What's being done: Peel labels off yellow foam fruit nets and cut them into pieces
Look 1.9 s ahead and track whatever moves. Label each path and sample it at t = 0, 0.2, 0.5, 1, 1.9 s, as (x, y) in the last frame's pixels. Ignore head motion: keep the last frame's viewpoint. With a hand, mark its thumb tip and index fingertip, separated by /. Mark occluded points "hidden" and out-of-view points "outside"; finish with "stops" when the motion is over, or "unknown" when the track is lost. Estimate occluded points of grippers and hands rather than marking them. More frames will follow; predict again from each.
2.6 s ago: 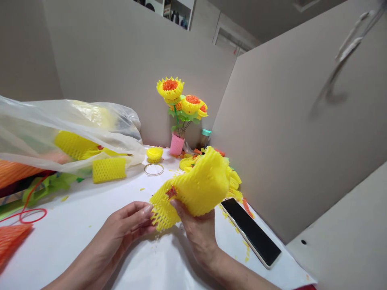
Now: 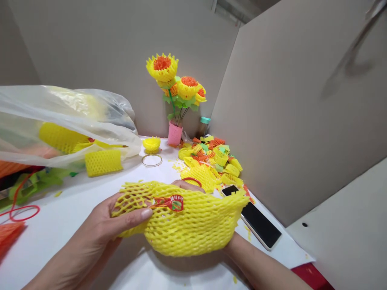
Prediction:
yellow foam fruit net with red label: (181, 217) (181, 221) (179, 224) (181, 213) (155, 206)
left hand: (159, 207)/(160, 184) (162, 211)/(162, 185) (158, 200)/(160, 184) (159, 212)/(155, 184) (155, 203)/(152, 181)

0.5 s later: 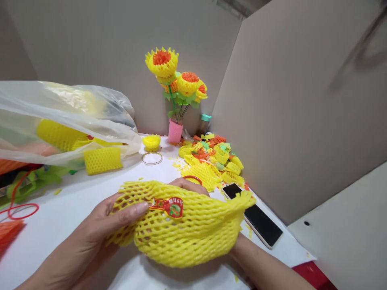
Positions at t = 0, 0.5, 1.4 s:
yellow foam fruit net with red label: (180, 223) (182, 211) (155, 204)
left hand: (158, 199)/(161, 182) (159, 211)/(155, 182) (156, 201)/(152, 179)
right hand: (174, 202)/(172, 202) (186, 168)/(189, 169) (179, 199)/(166, 202)

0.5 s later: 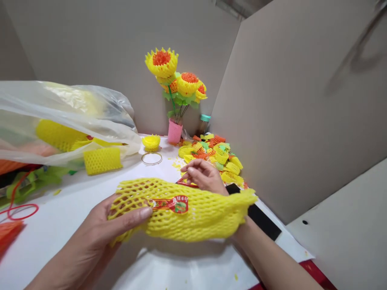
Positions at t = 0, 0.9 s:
yellow foam fruit net with red label: (181, 211) (155, 204)
left hand: (159, 211)/(155, 182) (156, 201)/(152, 179)
right hand: (186, 168)/(188, 169) (179, 199)/(166, 202)

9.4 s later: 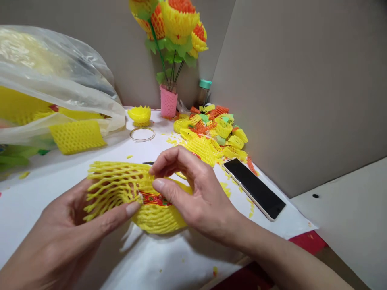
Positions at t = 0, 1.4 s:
yellow foam fruit net with red label: (144, 197) outside

